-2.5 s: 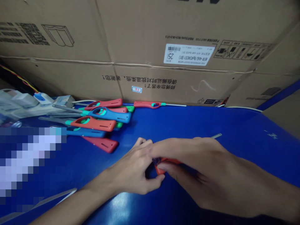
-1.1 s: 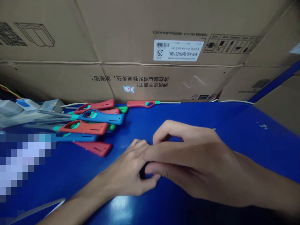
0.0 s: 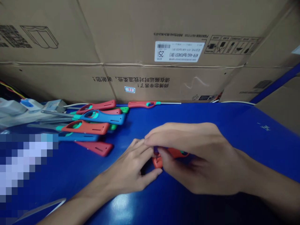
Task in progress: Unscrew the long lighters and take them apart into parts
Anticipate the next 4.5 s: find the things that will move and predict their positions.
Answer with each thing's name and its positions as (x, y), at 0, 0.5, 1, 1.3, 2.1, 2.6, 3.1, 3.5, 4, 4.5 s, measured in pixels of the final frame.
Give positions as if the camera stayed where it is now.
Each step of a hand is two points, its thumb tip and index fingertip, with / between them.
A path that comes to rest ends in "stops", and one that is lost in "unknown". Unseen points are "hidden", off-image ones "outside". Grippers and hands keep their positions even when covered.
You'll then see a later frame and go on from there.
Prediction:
orange long lighter: (172, 154) (173, 153) (162, 164) (163, 156) (176, 151) (176, 150) (175, 152) stops
purple-handled screwdriver: (156, 151) (157, 150) (156, 146) hidden hidden (141, 170) (165, 140) (167, 141) (164, 142) (164, 139)
left hand: (157, 169)/(159, 159) (156, 169)/(158, 161) (157, 168)/(158, 161) (156, 170)/(160, 160) (156, 168)/(158, 163) (156, 162)/(157, 160) (159, 165)/(157, 160) stops
right hand: (167, 153)/(146, 154) (167, 156)/(150, 155) (167, 159)/(158, 172) (158, 158)/(143, 158) (143, 201)/(146, 199) (161, 188)/(165, 190) (160, 152)/(159, 153) (160, 151)/(160, 153) (160, 154)/(158, 155) (157, 152)/(158, 155)

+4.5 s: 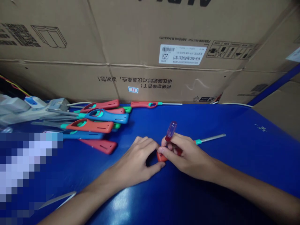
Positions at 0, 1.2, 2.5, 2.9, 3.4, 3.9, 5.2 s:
orange long lighter: (177, 150) (169, 154) stops
purple-handled screwdriver: (168, 137) (182, 144) (205, 162) (202, 163) (202, 163) (201, 169) (202, 166)
left hand: (162, 162)/(159, 159) (162, 162)/(162, 158) (151, 148)/(147, 154) (152, 152)/(149, 159) (147, 153)/(146, 161) (151, 150)/(146, 157) (151, 146)/(147, 154)
right hand: (161, 149)/(162, 152) (160, 145)/(181, 151) (178, 155)/(192, 167) (178, 154)/(191, 165) (178, 156)/(194, 165) (177, 160)/(196, 171) (178, 157)/(195, 168)

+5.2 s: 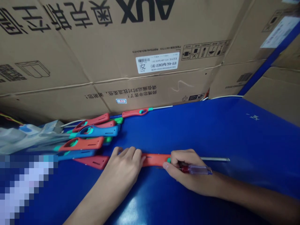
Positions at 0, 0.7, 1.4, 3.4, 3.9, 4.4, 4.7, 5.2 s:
orange long lighter: (157, 160) (161, 158) (163, 156) (98, 127) (81, 128) (82, 132) stops
red long lighter: (135, 112) (135, 112) (135, 112) (135, 112) (135, 112) (140, 126) (159, 144) (159, 154)
purple-handled screwdriver: (188, 169) (189, 173) (191, 191) hidden (157, 119) (156, 132) (185, 142) (163, 136)
left hand: (141, 155)/(139, 164) (144, 162)/(142, 170) (155, 167)/(158, 178) (101, 125)/(106, 126) (110, 126)/(113, 122) (129, 145)/(133, 135) (151, 162)/(151, 152) (159, 166)/(156, 157)
right hand: (165, 163)/(182, 172) (169, 162)/(185, 171) (165, 180)/(164, 179) unknown

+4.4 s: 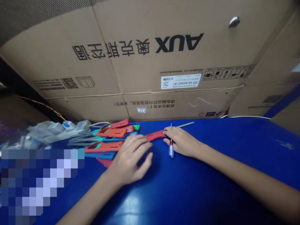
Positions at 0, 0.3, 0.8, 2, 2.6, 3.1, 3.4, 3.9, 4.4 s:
red long lighter: (157, 136) (177, 157) (176, 167) (173, 169) (180, 167) (181, 165) (179, 167) (182, 161) (181, 163)
purple-handled screwdriver: (171, 144) (205, 160) (182, 150) (172, 164) (172, 160) (172, 161) (170, 166) hidden hidden
left hand: (148, 153)/(154, 144) (166, 173)/(166, 163) (174, 179)/(171, 170) (173, 182)/(170, 175) (171, 181)/(170, 176) (173, 182)/(171, 174) (171, 181)/(169, 173) (174, 182)/(172, 171) (170, 176)/(172, 162)
right hand: (165, 140)/(164, 139) (185, 152)/(184, 146) (169, 162)/(179, 162) (167, 171)/(173, 180) (167, 171)/(170, 170) (166, 173)/(172, 169) (174, 175)/(167, 161) (169, 191)/(165, 191) outside

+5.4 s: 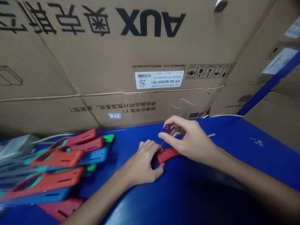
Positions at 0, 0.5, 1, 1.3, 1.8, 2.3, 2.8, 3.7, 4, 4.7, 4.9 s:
red long lighter: (171, 153) (170, 153) (168, 154) (167, 155) (172, 157) (172, 162) (172, 163) (174, 166) (178, 156) (173, 161) (173, 161)
purple-handled screwdriver: (165, 133) (165, 136) (163, 138) (165, 138) (158, 135) (168, 138) (172, 141) (181, 148) (182, 132) (174, 145) (175, 144)
left hand: (161, 164)/(162, 156) (161, 164)/(164, 154) (161, 165)/(163, 155) (161, 164)/(163, 156) (172, 150)/(171, 153) (173, 148)/(173, 155) (175, 155)/(170, 166) (174, 153)/(171, 168) (182, 166)/(177, 154) (175, 173)/(174, 161) (175, 173)/(173, 161)
right hand: (160, 134)/(165, 131) (159, 137)/(165, 134) (154, 142)/(164, 139) (168, 142)/(158, 138) (157, 136)/(156, 137) (159, 141)/(153, 125) (164, 143)/(164, 138) (158, 148)/(169, 147) (170, 137)/(176, 141) (165, 147)/(171, 153) (165, 146)/(171, 150)

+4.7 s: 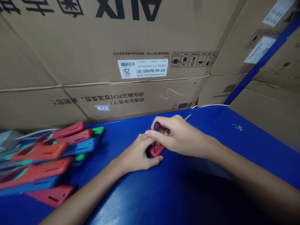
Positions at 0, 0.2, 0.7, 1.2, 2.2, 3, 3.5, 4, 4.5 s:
red long lighter: (160, 148) (160, 147) (159, 148) (162, 144) (160, 145) (163, 142) (165, 143) (163, 145) (159, 150)
purple-handled screwdriver: (157, 130) (157, 129) (156, 130) (158, 138) (155, 139) (189, 131) (180, 140) (179, 142) (172, 157)
left hand: (161, 157)/(160, 148) (161, 158)/(160, 148) (161, 158)/(159, 149) (160, 159)/(160, 150) (160, 160)/(160, 149) (160, 156)/(154, 153) (158, 160)/(155, 159) (151, 152)/(149, 159) (144, 143)/(140, 150)
right hand: (147, 132)/(154, 138) (147, 132)/(154, 136) (146, 133)/(155, 137) (156, 141)/(148, 138) (158, 145)/(142, 137) (179, 130)/(183, 125) (176, 141)/(173, 139) (177, 144)/(173, 148) (173, 160)/(168, 166)

